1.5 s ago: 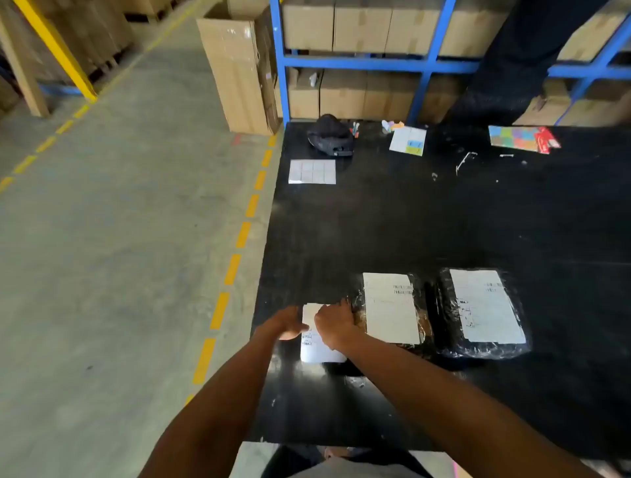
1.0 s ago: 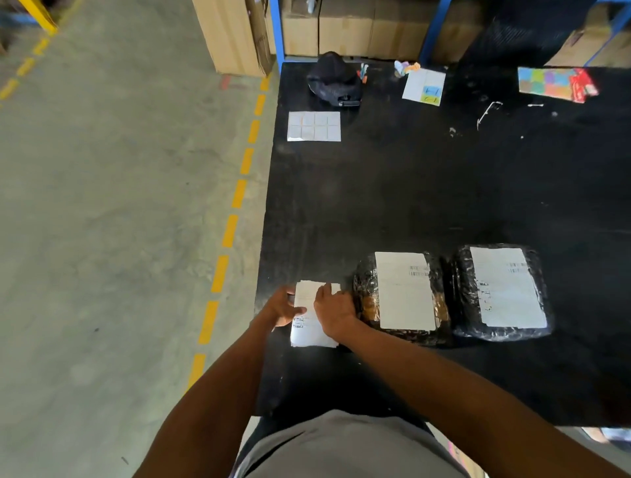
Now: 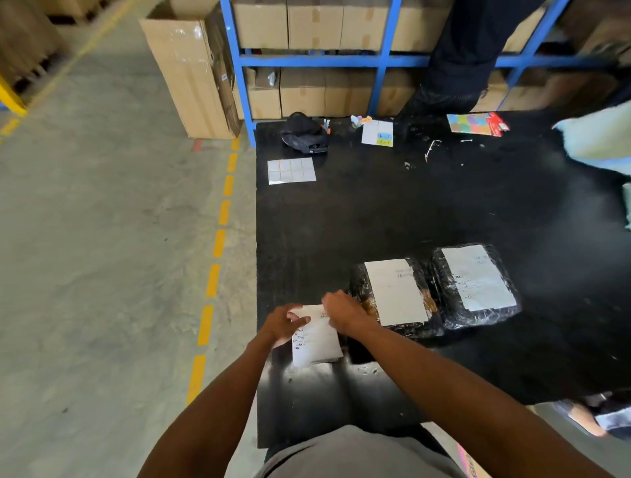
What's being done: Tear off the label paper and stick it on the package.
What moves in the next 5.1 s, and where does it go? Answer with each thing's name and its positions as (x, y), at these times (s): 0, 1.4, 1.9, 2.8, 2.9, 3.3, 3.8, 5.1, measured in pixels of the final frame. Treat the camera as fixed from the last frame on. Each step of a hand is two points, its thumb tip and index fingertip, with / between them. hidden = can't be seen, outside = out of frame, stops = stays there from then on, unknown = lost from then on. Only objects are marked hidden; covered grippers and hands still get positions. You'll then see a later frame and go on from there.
white shipping label: (314, 334) (388, 261) (384, 263) (428, 270) (424, 256) (419, 224) (415, 236) (395, 292)
left hand: (309, 320)/(301, 311) (394, 254)/(386, 238) (389, 257)/(381, 241) (401, 233)/(404, 237) (396, 230)/(399, 234) (390, 219)/(396, 225) (411, 210)/(393, 202) (374, 285)/(377, 294)
right hand: (337, 315)/(330, 309) (422, 236)/(419, 241) (419, 240)/(415, 243) (409, 235)/(406, 240) (412, 227)/(409, 231) (422, 215)/(412, 210) (413, 249)/(400, 242) (417, 286)/(416, 298)

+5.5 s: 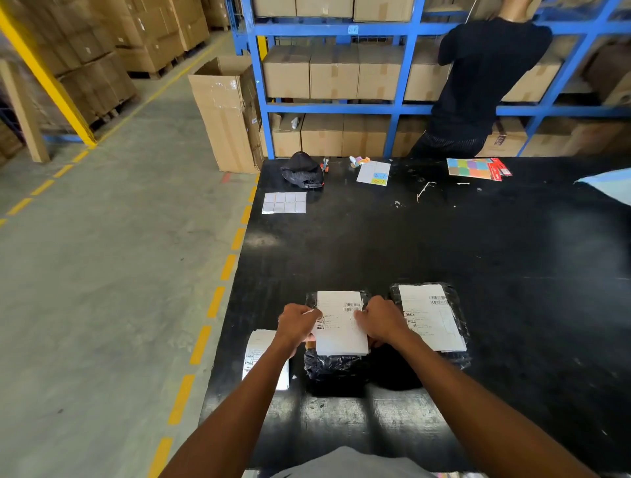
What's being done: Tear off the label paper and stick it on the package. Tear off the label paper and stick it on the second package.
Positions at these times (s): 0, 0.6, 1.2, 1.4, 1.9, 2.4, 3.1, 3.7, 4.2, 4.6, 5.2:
white shipping label: (341, 322) (333, 328) (336, 325) (337, 325) (342, 323) (332, 258) (330, 264) stops
white shipping label: (263, 359) (263, 359) (263, 359) (263, 359) (263, 359) (263, 359) (263, 359) (263, 359) (262, 359) (264, 359) (280, 316)
black wrapped package with brown tape: (339, 332) (339, 332) (339, 332) (339, 332) (341, 329) (332, 262) (330, 268) stops
left hand: (318, 315)/(319, 324) (317, 342)/(315, 354) (313, 418)/(304, 423) (309, 406)/(309, 398) (315, 322)/(319, 334) (316, 258)/(315, 270) (316, 269)/(316, 270) (272, 299)/(273, 282) (256, 375)/(253, 330) (257, 353)/(256, 336) (273, 311)/(257, 272)
right hand: (357, 312)/(364, 323) (327, 319)/(331, 291) (323, 324)/(333, 291) (329, 323)/(353, 290) (343, 313)/(373, 290) (339, 249)/(362, 231) (337, 261)/(354, 245) (291, 281)/(299, 272) (274, 379)/(276, 322) (280, 363)/(282, 335) (289, 304)/(299, 287)

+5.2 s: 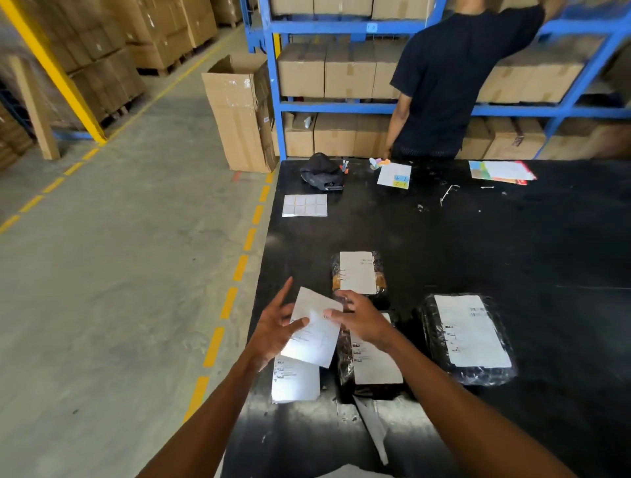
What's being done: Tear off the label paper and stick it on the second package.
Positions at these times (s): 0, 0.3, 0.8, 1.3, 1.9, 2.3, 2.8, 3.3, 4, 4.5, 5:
white shipping label: (314, 327) (341, 322) (361, 312) (359, 314) (407, 313) (410, 320) (400, 298) (386, 312) (374, 349) stops
left hand: (308, 323)/(291, 282) (347, 310)/(344, 293) (371, 302)/(371, 286) (368, 305)/(369, 290) (375, 295)/(362, 292) (395, 290)/(395, 308) (383, 292)/(385, 303) (390, 289)/(394, 298) (358, 333)/(356, 348) (353, 330)/(358, 337) (352, 330)/(355, 342)
right hand: (324, 315)/(332, 296) (368, 299)/(370, 296) (399, 293)/(399, 298) (397, 293)/(396, 299) (392, 291)/(395, 302) (394, 293)/(398, 303) (408, 288)/(400, 290) (387, 314)/(384, 318) (393, 337)/(409, 349) (396, 334)/(404, 349) (394, 332)/(395, 346)

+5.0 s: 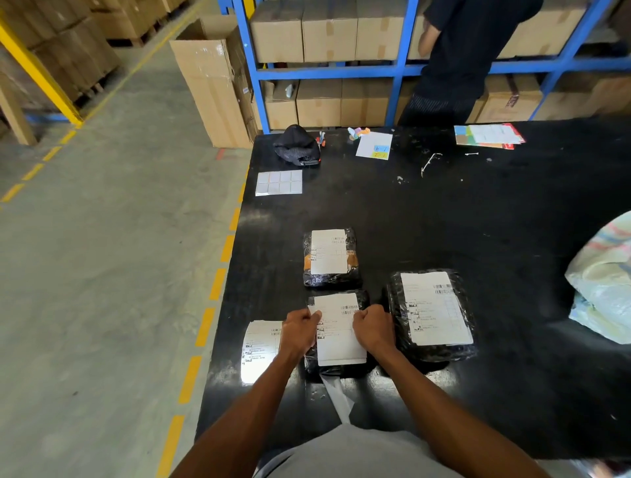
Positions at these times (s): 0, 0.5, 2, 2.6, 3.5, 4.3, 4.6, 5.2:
white shipping label: (339, 329) (339, 329) (333, 329) (335, 330) (338, 329) (333, 281) (332, 250) (329, 244)
black wrapped package: (338, 334) (338, 334) (338, 334) (338, 334) (338, 334) (331, 285) (331, 254) (329, 248)
translucent label backing paper: hidden hidden (330, 372) (331, 389) (345, 410) stops
left hand: (318, 312)/(322, 324) (318, 313)/(322, 324) (316, 378)/(305, 392) (308, 420)/(299, 399) (321, 328)/(315, 333) (316, 295)/(304, 281) (317, 259)/(306, 251) (317, 248)/(310, 243)
right hand: (360, 313)/(360, 326) (358, 312)/(361, 321) (326, 329)/(333, 296) (325, 332)/(334, 298) (344, 322)/(360, 297) (341, 277)/(358, 249) (339, 245)/(355, 220) (336, 241)/(352, 220)

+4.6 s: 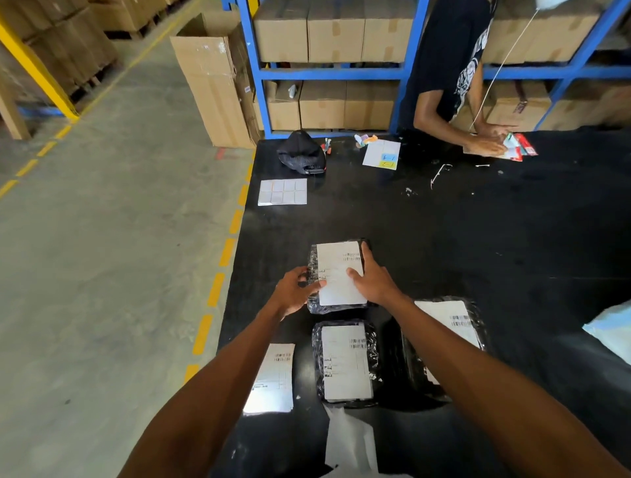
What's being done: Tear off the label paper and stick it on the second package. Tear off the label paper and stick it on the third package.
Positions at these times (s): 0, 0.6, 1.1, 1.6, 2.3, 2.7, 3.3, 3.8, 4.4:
white shipping label: (272, 378) (272, 378) (272, 378) (267, 378) (269, 382) (272, 358) (317, 339) (338, 342) (342, 341)
left hand: (325, 283)/(312, 272) (324, 270)/(316, 262) (296, 293)/(288, 274) (259, 392)/(252, 348) (260, 387)/(258, 361) (271, 353)/(261, 331) (320, 337)/(311, 314) (342, 340)/(336, 317) (334, 333)/(313, 313)
right hand: (349, 269)/(366, 241) (344, 261)/(361, 238) (330, 274)/(338, 259) (276, 390)/(280, 342) (277, 376)/(280, 360) (286, 368)/(286, 361) (341, 329)/(341, 325) (371, 329)/(373, 334) (359, 337)/(361, 342)

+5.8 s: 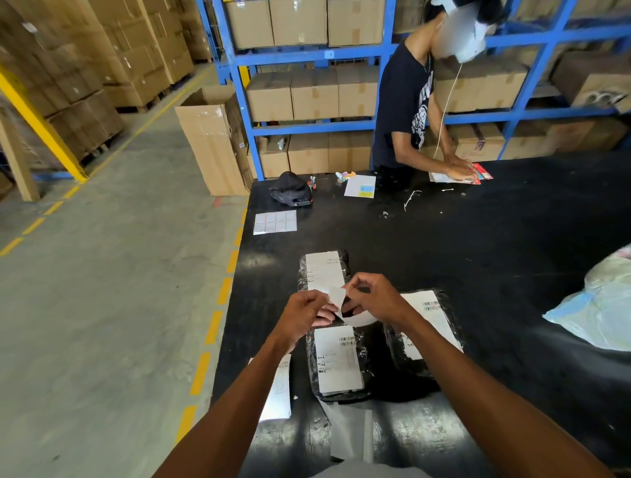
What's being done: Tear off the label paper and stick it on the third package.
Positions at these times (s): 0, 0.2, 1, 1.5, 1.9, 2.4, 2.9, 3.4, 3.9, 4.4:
white shipping label: (348, 309) (352, 315) (335, 314) (338, 347) (339, 358) stops
left hand: (327, 296)/(333, 307) (326, 297)/(336, 304) (329, 286)/(335, 288) (325, 338)/(323, 336) (325, 350)/(321, 360) (318, 344)/(315, 358) (319, 343)/(317, 355) (318, 344)/(317, 357) (316, 344)/(315, 361) (315, 383)/(316, 391)
right hand: (346, 291)/(348, 296) (348, 288)/(350, 287) (335, 315)/(337, 328) (343, 339)/(343, 345) (358, 341)/(359, 356) (355, 338)/(357, 351) (356, 339)/(358, 351) (347, 333)/(357, 337) (335, 350)/(335, 332) (338, 360)/(334, 334)

